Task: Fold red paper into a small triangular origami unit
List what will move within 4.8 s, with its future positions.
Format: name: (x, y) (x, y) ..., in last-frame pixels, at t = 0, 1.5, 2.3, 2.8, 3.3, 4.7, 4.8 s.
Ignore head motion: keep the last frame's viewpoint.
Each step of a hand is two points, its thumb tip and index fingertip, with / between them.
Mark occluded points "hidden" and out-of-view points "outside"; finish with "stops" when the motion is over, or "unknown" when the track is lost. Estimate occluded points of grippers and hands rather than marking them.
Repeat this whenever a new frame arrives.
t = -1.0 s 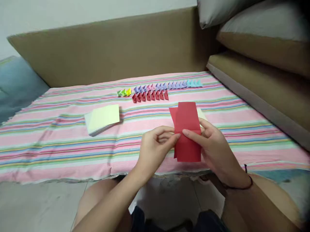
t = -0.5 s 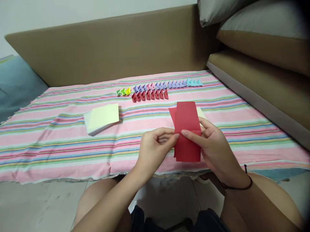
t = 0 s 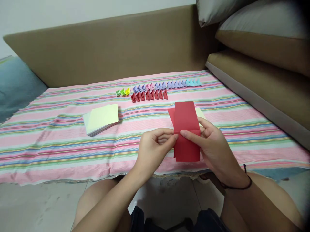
red paper sheet: (186, 131) (178, 134) (180, 141) (181, 146) stops
left hand: (181, 136)/(180, 136) (174, 133)/(170, 137) (177, 140)/(172, 145) (177, 144)/(173, 149) (175, 143)/(172, 148) (175, 141)/(172, 145) (176, 140)/(174, 142)
right hand: (184, 131)/(185, 119) (187, 127)/(179, 129) (189, 126)/(186, 133) (194, 122)/(192, 128) (196, 121)/(195, 128) (187, 130)/(185, 126) (185, 130)/(184, 129)

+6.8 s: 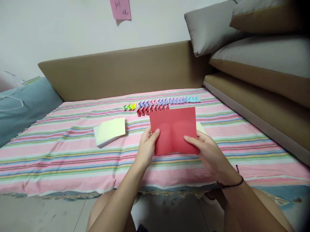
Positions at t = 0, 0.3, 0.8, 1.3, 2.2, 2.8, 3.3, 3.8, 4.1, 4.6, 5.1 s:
red paper sheet: (173, 131) (176, 130) (187, 130) (189, 129) (171, 132) (172, 133) (172, 134) (173, 134) (172, 134) (172, 135) (169, 135)
left hand: (163, 129)/(162, 122) (161, 123)/(164, 119) (171, 119)/(173, 123) (188, 126)/(186, 120) (172, 129)/(169, 130) (173, 130)/(171, 130) (172, 131)/(170, 132) (174, 131)/(171, 131) (174, 131)/(171, 132) (176, 134)/(174, 135) (174, 133)/(172, 134)
right hand: (185, 135)/(179, 127) (189, 132)/(182, 123) (193, 124)/(189, 119) (189, 127)/(187, 117) (177, 133)/(177, 129) (180, 133)/(178, 129) (180, 133)/(178, 131) (180, 133)/(178, 131) (180, 133)/(178, 131) (179, 133)/(177, 134) (176, 138)/(176, 133)

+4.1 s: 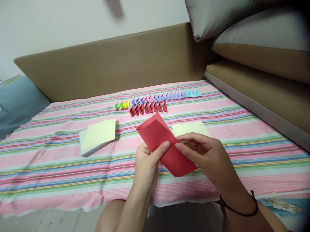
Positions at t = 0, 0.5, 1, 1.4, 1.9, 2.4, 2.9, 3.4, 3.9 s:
red paper sheet: (168, 145) (167, 145) (164, 145) (166, 145) (173, 143) (162, 146) (161, 148) (167, 149) (172, 144)
left hand: (169, 141)/(167, 141) (173, 144)/(171, 144) (170, 144)/(167, 144) (172, 145)/(169, 143) (163, 142)/(160, 139) (172, 145)/(166, 141) (170, 146)/(164, 141) (175, 148)/(169, 145) (166, 143)/(161, 137)
right hand: (177, 145)/(175, 141) (176, 143)/(174, 143) (173, 151)/(172, 142) (175, 144)/(175, 146) (181, 137)/(179, 139) (175, 147)/(172, 147) (175, 154)/(173, 141) (175, 145)/(174, 150) (179, 139)/(179, 142)

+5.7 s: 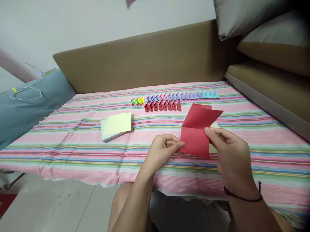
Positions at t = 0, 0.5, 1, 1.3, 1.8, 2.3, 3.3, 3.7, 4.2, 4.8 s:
red paper sheet: (197, 131) (198, 128) (187, 133) (188, 139) (185, 141) (183, 140) (182, 143) (183, 143) (183, 143) (180, 140)
left hand: (189, 142)/(183, 147) (188, 141)/(187, 140) (185, 143)/(182, 148) (182, 137)/(183, 142) (184, 139)/(183, 140) (181, 136)/(179, 140) (171, 130)/(171, 134) (169, 129)/(170, 130) (165, 126)/(165, 127) (158, 125)/(159, 126)
right hand: (206, 129)/(205, 131) (208, 127)/(206, 130) (195, 133)/(194, 136) (196, 133)/(193, 138) (193, 135)/(191, 139) (192, 135)/(191, 141) (189, 137)/(189, 141) stops

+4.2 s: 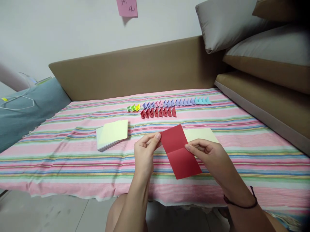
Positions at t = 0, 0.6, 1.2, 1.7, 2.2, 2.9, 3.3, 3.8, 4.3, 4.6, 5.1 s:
red paper sheet: (179, 151) (176, 148) (171, 150) (172, 152) (170, 151) (170, 152) (170, 154) (175, 159) (177, 172) stops
left hand: (161, 135)/(161, 135) (154, 133)/(155, 134) (166, 137)/(166, 143) (169, 137)/(166, 143) (166, 136)/(164, 142) (166, 135)/(164, 141) (168, 136)/(166, 142) (171, 139)/(170, 145) (160, 153)/(162, 153) (163, 168)/(167, 169) (167, 172)/(169, 171)
right hand: (186, 145)/(185, 149) (185, 145)/(185, 151) (181, 150)/(181, 153) (180, 149)/(177, 152) (177, 151)/(177, 154) (176, 149)/(175, 155) (175, 149)/(174, 153) (177, 149)/(175, 149) (177, 159)/(176, 163) (178, 161)/(178, 164) (178, 161)/(179, 165)

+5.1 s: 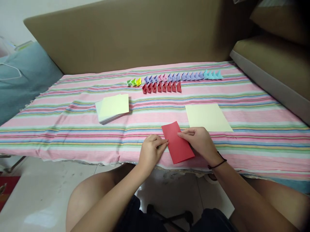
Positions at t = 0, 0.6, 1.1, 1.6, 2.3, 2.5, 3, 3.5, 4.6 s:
left hand: (168, 143)/(169, 142) (167, 143)/(167, 137) (167, 143)/(165, 133) (166, 142)/(163, 130) (165, 135)/(162, 126) (166, 136)/(169, 134) (170, 145)/(169, 134) (174, 156)/(170, 132) (174, 161)/(170, 132)

